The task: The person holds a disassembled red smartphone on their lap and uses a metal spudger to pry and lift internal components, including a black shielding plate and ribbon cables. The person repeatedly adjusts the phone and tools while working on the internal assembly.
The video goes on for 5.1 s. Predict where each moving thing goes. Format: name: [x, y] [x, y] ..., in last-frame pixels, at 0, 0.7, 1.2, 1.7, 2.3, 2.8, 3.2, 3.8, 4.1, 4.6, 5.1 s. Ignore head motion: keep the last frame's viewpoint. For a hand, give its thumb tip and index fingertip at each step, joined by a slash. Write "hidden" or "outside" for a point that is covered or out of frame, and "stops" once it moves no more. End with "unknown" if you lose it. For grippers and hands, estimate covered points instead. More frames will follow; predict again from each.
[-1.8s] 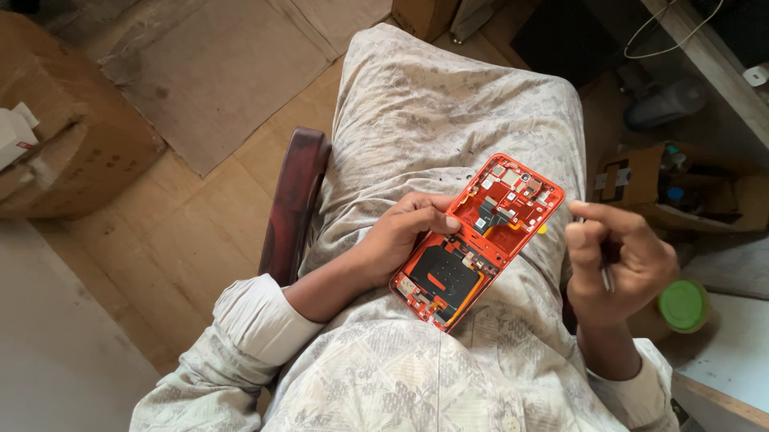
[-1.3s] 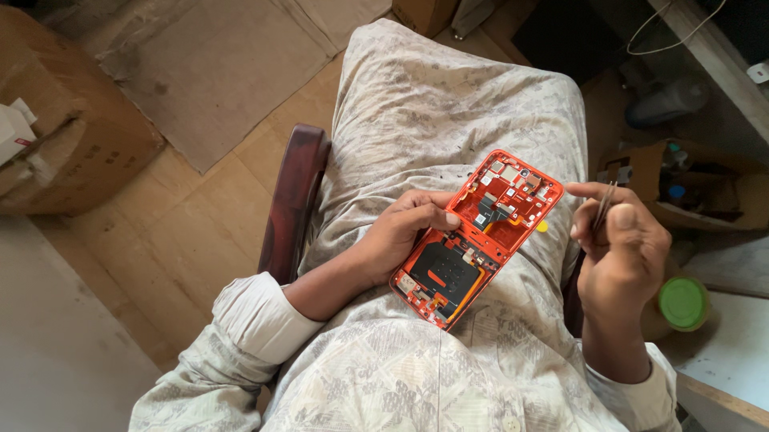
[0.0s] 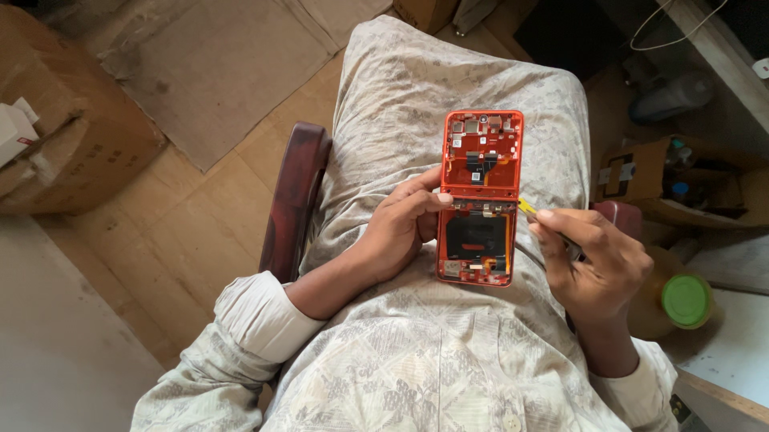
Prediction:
metal tweezers (spudger): [562, 238] [576, 241] [564, 252] [555, 272] [558, 240] [562, 237] [563, 238] [549, 247] [549, 247] [547, 259] [550, 262]
left hand: [445, 200]/[476, 169] [441, 213]/[476, 169] [451, 233]/[480, 169] [451, 236]/[474, 174] [450, 238]/[475, 175] [451, 238]/[476, 177] [453, 239]/[476, 176] [448, 233]/[477, 183] stops
right hand: [534, 221]/[550, 216] [547, 215]/[560, 212] [537, 249]/[548, 223] [533, 265]/[526, 234] [551, 233]/[549, 228] [549, 236]/[538, 226] [545, 234]/[534, 226] [534, 245]/[529, 237] [528, 250]/[530, 241] [526, 254]/[527, 241] [526, 260]/[525, 243]

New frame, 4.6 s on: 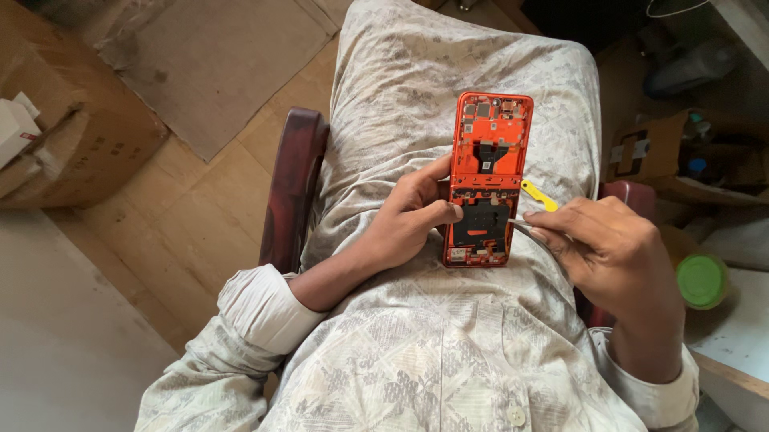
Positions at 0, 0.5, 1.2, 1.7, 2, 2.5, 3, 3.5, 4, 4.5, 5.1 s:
disassembled red smartphone: [488, 182] [488, 183] [485, 185] [483, 178] [484, 180] [486, 182] [486, 187] [489, 200] [490, 203] [491, 204] [488, 196]
metal tweezers (spudger): [556, 238] [560, 241] [563, 242] [632, 205] [661, 204] [660, 224] [654, 244] [586, 258] [563, 261] [554, 268] [556, 246]
left hand: [456, 213]/[485, 161] [458, 214]/[485, 162] [454, 216]/[485, 164] [447, 203]/[479, 150] stops
right hand: [534, 234]/[535, 219] [534, 240]/[533, 222] [538, 241]/[531, 230] [626, 201]/[627, 178] [666, 192]/[666, 192] [650, 221]/[652, 180] [681, 232]/[608, 209] [545, 250]/[558, 237] [521, 252]/[535, 241] [510, 259]/[526, 250] [520, 242]/[533, 236]

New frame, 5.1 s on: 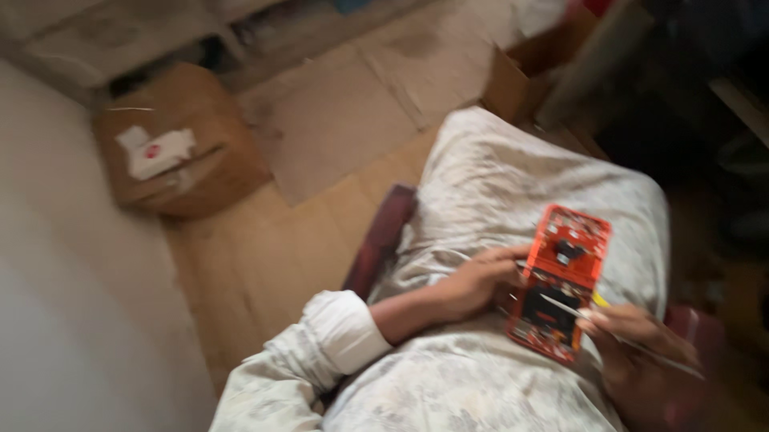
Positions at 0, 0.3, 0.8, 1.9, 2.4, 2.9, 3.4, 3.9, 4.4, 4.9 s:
disassembled red smartphone: [560, 282] [560, 275] [559, 265] [560, 251] [567, 263] [571, 274] stops
metal tweezers (spudger): [619, 337] [615, 323] [625, 336] [650, 357] [735, 373] [608, 348] [595, 341] [592, 331] [594, 326] [602, 335]
left hand: [520, 280]/[556, 255] [521, 276]/[556, 248] [525, 275]/[555, 238] [533, 275]/[552, 231] [525, 283]/[554, 234] [535, 291]/[567, 251] [540, 293]/[572, 257] [542, 291]/[572, 256] [543, 292]/[568, 253] [535, 293]/[557, 237]
right hand: [585, 327]/[598, 323] [587, 316]/[595, 311] [592, 321]/[605, 320] [616, 335]/[625, 327] [721, 372]/[713, 368] [570, 346]/[576, 322] [576, 341]/[576, 327] [575, 335]/[576, 323] [566, 323]/[577, 319] [576, 330]/[581, 323]

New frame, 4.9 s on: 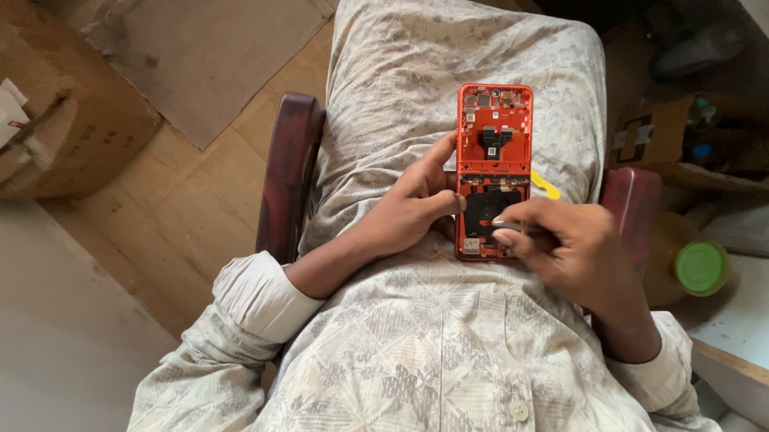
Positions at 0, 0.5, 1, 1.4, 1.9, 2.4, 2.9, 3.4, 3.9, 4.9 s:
metal tweezers (spudger): [535, 230] [650, 206] [622, 221] [625, 226] [611, 210] [604, 217] [604, 224] [599, 216] [597, 218] [600, 230]
right hand: [507, 232]/[512, 222] [703, 193]/[623, 213] [613, 228]/[596, 206] [613, 231]/[596, 208] [609, 211]/[584, 212] [603, 205]/[577, 219] [600, 210]/[575, 228] [599, 200]/[576, 222] [593, 197]/[575, 219] [590, 213]/[571, 230]

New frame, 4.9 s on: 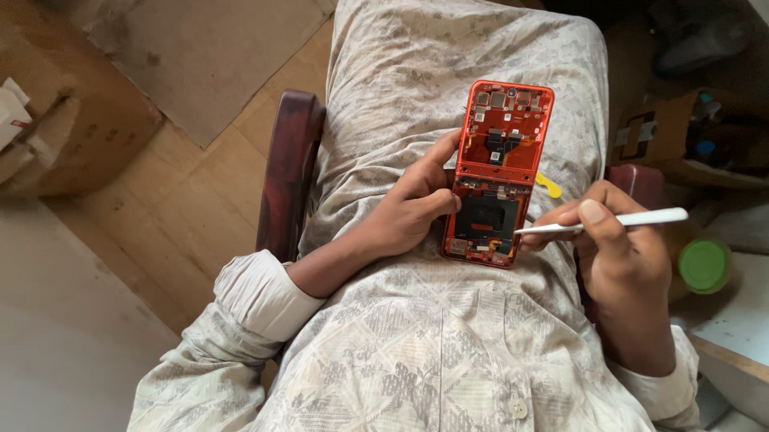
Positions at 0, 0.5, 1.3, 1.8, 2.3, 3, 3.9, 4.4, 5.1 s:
disassembled red smartphone: [496, 175] [491, 167] [491, 165] [484, 172] [481, 164] stops
metal tweezers (spudger): [601, 223] [595, 221] [582, 213] [563, 222] [545, 235] [536, 238] [533, 239] [536, 227] [532, 237]
left hand: [453, 205]/[478, 124] [449, 200]/[473, 117] [451, 198]/[472, 119] [442, 192]/[468, 127] [444, 145]/[475, 135] [450, 132]/[491, 153] stops
right hand: [590, 206]/[571, 224] [584, 203]/[566, 223] [566, 203]/[546, 210] [530, 225]/[520, 217] [504, 232]/[503, 218] [507, 227]/[493, 218] [484, 229]/[490, 219] [495, 222]/[492, 209] [482, 227]/[488, 219]

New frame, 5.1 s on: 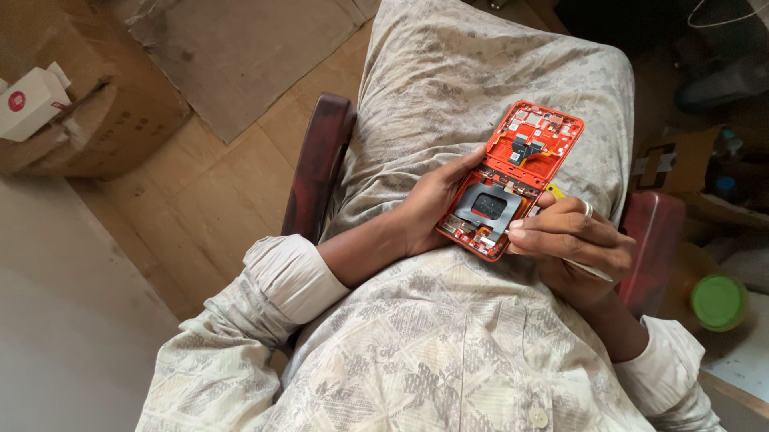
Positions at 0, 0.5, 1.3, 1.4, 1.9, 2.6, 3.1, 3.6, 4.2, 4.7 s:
metal tweezers (spudger): [560, 256] [561, 254] [558, 249] [558, 247] [560, 244] [574, 228] [578, 204] [656, 181] [577, 179] [571, 179]
left hand: [478, 148]/[518, 170] [479, 147]/[517, 165] [474, 145]/[515, 161] [474, 144]/[514, 162] [476, 149]/[516, 166] [466, 147]/[520, 161] [489, 188]/[524, 164] [494, 167]/[533, 155] [487, 160]/[522, 168] [486, 163]/[521, 175]
right hand: [510, 242]/[518, 234] [517, 231]/[519, 232] [514, 230]/[516, 226] [515, 230]/[516, 226] [517, 229]/[518, 223] [539, 217]/[550, 209] [572, 208]/[576, 196] [676, 175]/[629, 196] [535, 176]/[532, 171] [531, 174]/[529, 175]

